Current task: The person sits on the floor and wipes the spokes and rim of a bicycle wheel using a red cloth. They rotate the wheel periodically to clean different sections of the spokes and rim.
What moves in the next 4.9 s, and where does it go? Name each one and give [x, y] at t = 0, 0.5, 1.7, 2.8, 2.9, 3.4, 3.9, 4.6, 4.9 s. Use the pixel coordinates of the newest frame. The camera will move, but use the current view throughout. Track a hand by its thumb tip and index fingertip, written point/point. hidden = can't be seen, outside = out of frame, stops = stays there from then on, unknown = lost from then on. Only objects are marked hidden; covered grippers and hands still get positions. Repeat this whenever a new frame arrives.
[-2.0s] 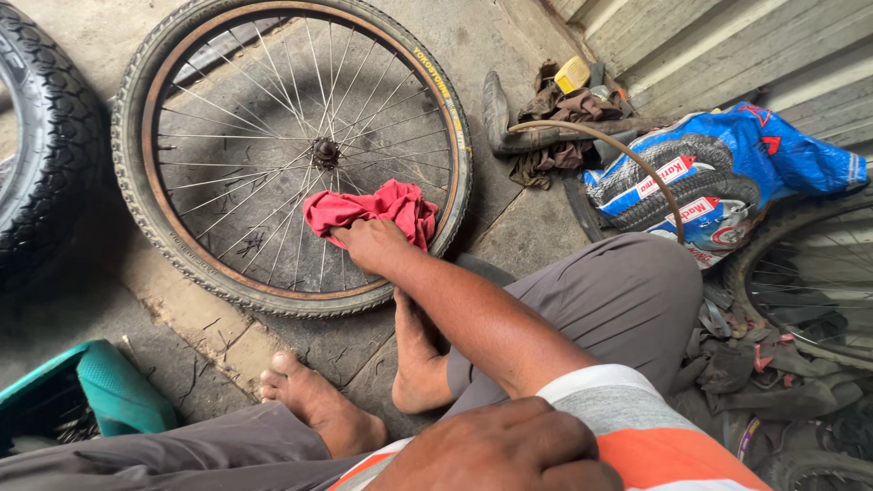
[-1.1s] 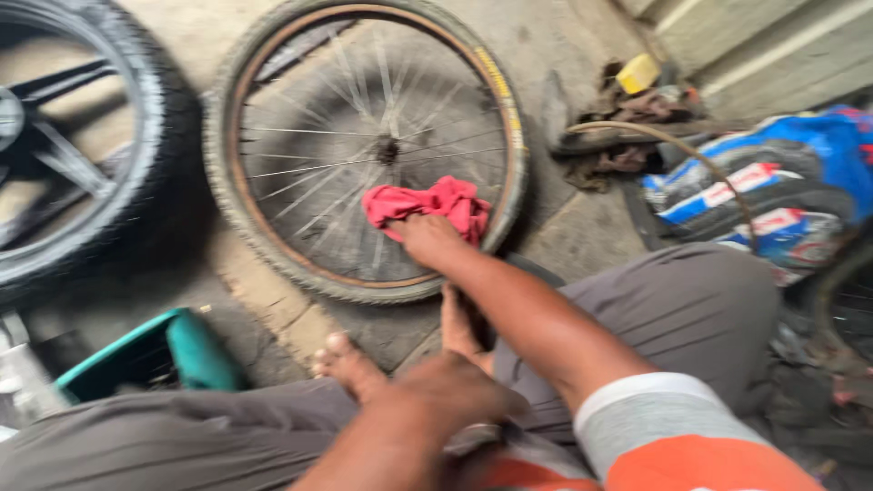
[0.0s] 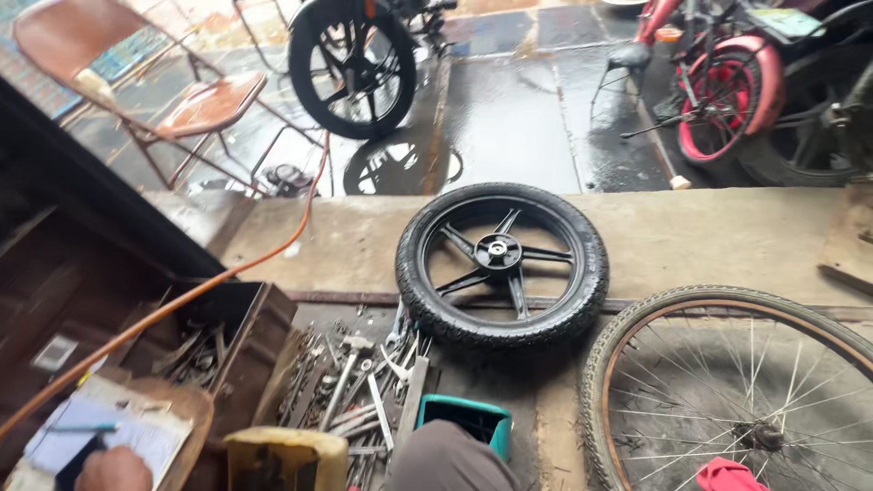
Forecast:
spoked bicycle wheel: [750, 423] [750, 423] [747, 445] [743, 446] [743, 448] [742, 447] [746, 438] [742, 453] [742, 449]
red cloth: [727, 477] outside outside outside outside outside outside outside [775, 469]
right hand: [723, 465]/[718, 439] outside outside/[781, 490] outside/[766, 482] outside/[766, 484] outside/[747, 466] outside/[737, 490] outside [741, 472]/[749, 445]

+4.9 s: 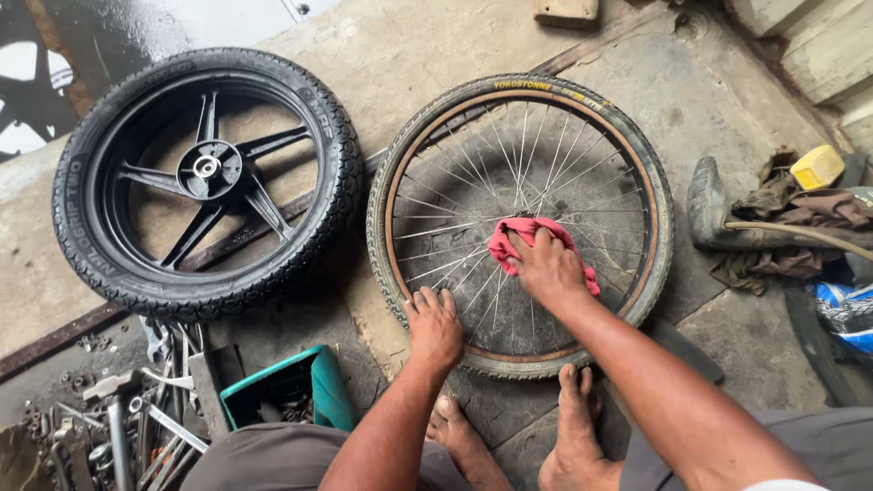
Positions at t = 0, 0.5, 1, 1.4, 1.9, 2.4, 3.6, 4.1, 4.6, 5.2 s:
red cloth: [536, 243] [540, 244] [554, 243] [552, 253] [555, 262] [562, 273] [570, 255] [555, 252] [553, 242] [559, 255]
left hand: [451, 316]/[440, 286] [455, 326]/[444, 291] [489, 336]/[481, 328] [462, 299]/[461, 291] [462, 307]/[457, 294] [459, 294]/[457, 284] [479, 329]/[476, 308] [451, 298]/[442, 276] [450, 302]/[445, 280] [453, 298]/[449, 282]
right hand: [516, 261]/[514, 234] [529, 261]/[515, 234] [531, 266]/[523, 242] [535, 276]/[526, 251] [535, 274]/[532, 250] [535, 300]/[523, 277] [542, 284]/[532, 251] [529, 275]/[505, 245] [537, 255]/[521, 225] [530, 276]/[520, 242]

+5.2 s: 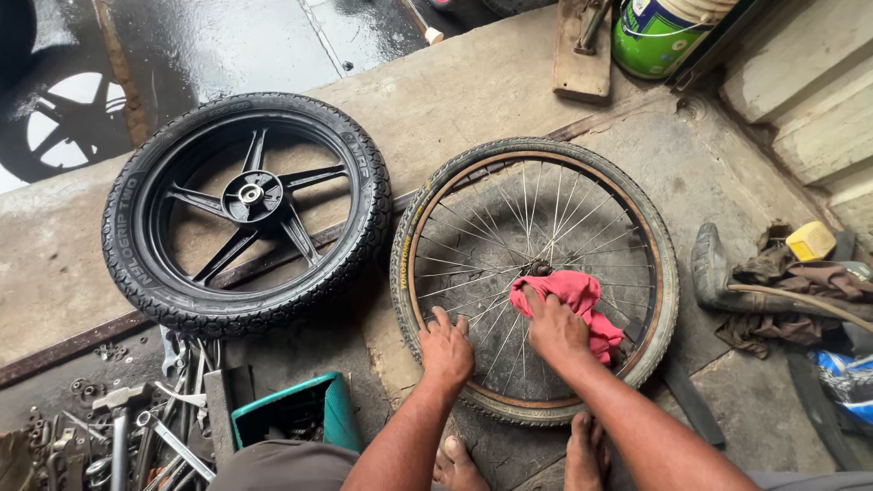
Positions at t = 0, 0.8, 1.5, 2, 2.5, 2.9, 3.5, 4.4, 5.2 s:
red cloth: [567, 301] [558, 316] [569, 324] [572, 320] [558, 318] [533, 330] [546, 317] [575, 302] [529, 335]
left hand: [463, 337]/[459, 321] [490, 376]/[488, 365] [473, 338]/[476, 317] [474, 341]/[471, 335] [475, 344]/[470, 338] [474, 350]/[472, 338] [480, 346]/[473, 341] [541, 412]/[529, 367] [479, 338]/[475, 316]
right hand: [539, 320]/[530, 286] [568, 308]/[564, 287] [542, 362]/[528, 329] [551, 350]/[539, 332] [536, 333]/[530, 307] [512, 355]/[496, 331] [525, 336]/[522, 305] [542, 337]/[535, 303] [518, 363]/[509, 339]

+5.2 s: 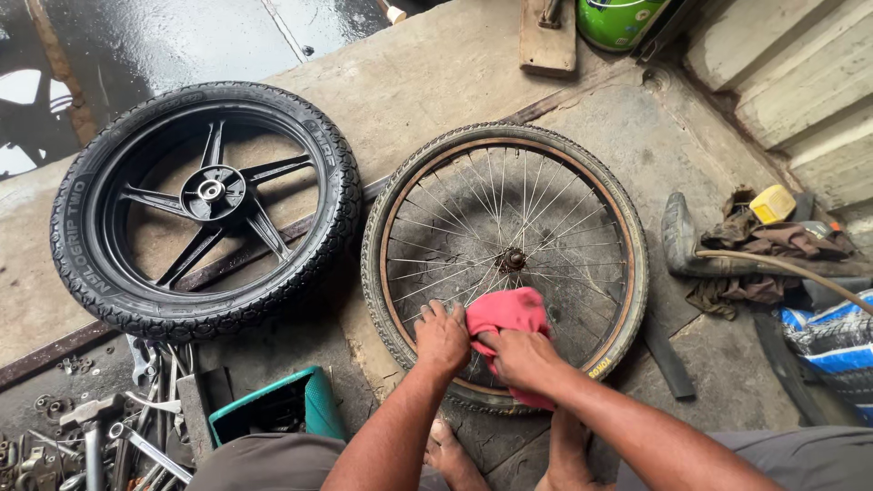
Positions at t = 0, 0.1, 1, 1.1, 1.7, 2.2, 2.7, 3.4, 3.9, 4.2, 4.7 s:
red cloth: [509, 321] [506, 324] [567, 306] [594, 295] [544, 287] [523, 277] [526, 281] [552, 288] [529, 301] [532, 307] [512, 303]
left hand: [459, 326]/[455, 304] [460, 325]/[455, 303] [508, 360]/[493, 333] [495, 339]/[487, 325] [455, 327]/[455, 291] [455, 334]/[455, 292] [456, 335]/[456, 293] [486, 363]/[475, 310] [481, 358]/[481, 320] [460, 311]/[459, 303] [439, 319]/[433, 295]
right hand: [499, 348]/[490, 325] [501, 344]/[492, 320] [585, 301]/[582, 284] [609, 285]/[611, 269] [525, 312]/[511, 285] [522, 305]/[514, 276] [519, 310]/[506, 285] [519, 316]/[510, 283] [521, 302]/[513, 273] [517, 340]/[499, 307] [508, 323]/[493, 295]

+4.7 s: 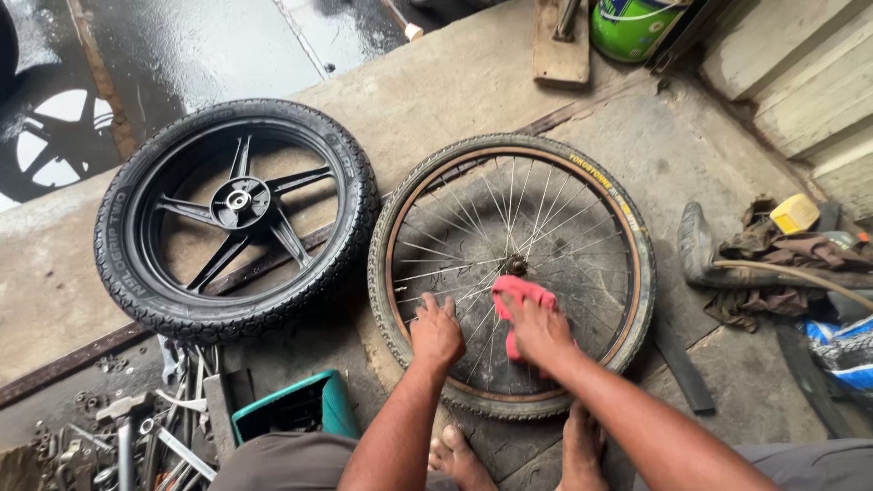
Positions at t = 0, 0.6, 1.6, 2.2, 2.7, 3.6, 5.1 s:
red cloth: [524, 303] [562, 295] [550, 327] [551, 301] [531, 291] [546, 297] [551, 285]
left hand: [451, 318]/[445, 294] [475, 322]/[479, 320] [463, 334]/[460, 318] [454, 310]/[451, 292] [460, 315]/[456, 300] [461, 317]/[458, 297] [451, 297]/[442, 283]
right hand: [520, 322]/[505, 295] [538, 324]/[521, 299] [549, 308]/[552, 290] [526, 332]/[516, 299] [521, 307]/[508, 277] [548, 268]/[540, 253] [555, 291]/[553, 264]

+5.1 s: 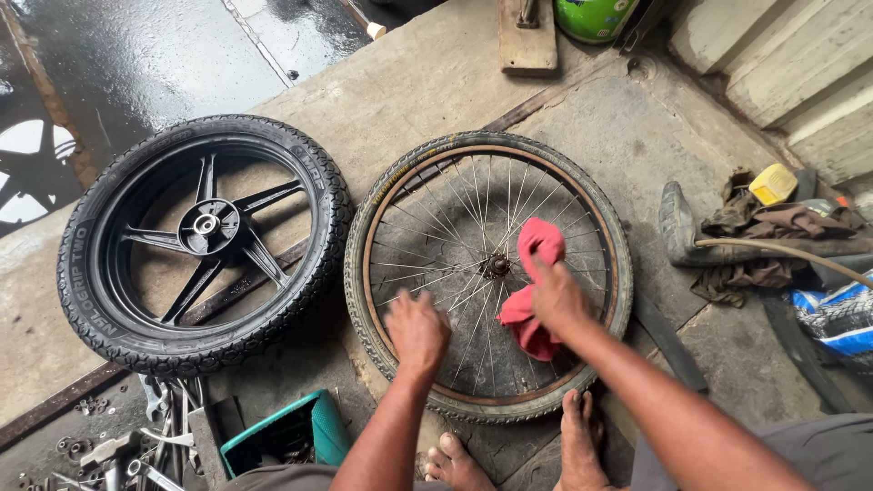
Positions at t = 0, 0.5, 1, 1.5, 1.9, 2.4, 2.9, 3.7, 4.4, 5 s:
spoked bicycle wheel: [491, 273] [489, 264] [534, 291] outside [630, 432] [617, 349] [599, 311] [506, 273] [496, 273] [499, 274]
red cloth: [533, 286] [532, 292] [546, 288] [580, 316] [844, 231] [702, 334] [612, 352] [603, 334] [541, 287] [529, 262]
left hand: [432, 309]/[423, 295] [378, 296]/[359, 311] [440, 298]/[379, 286] [701, 452]/[562, 391] [713, 394]/[647, 254] [716, 284]/[588, 227] [665, 334]/[583, 196] [394, 319]/[385, 319] [371, 318]/[344, 325] [374, 312]/[349, 318]
right hand: [537, 292]/[534, 264] [546, 317]/[540, 287] [538, 293]/[548, 266] [585, 300]/[577, 290] [800, 200]/[808, 176] [721, 312]/[731, 261] [616, 339]/[597, 306] [592, 353]/[580, 325] [507, 306]/[501, 278] [517, 286]/[507, 258]

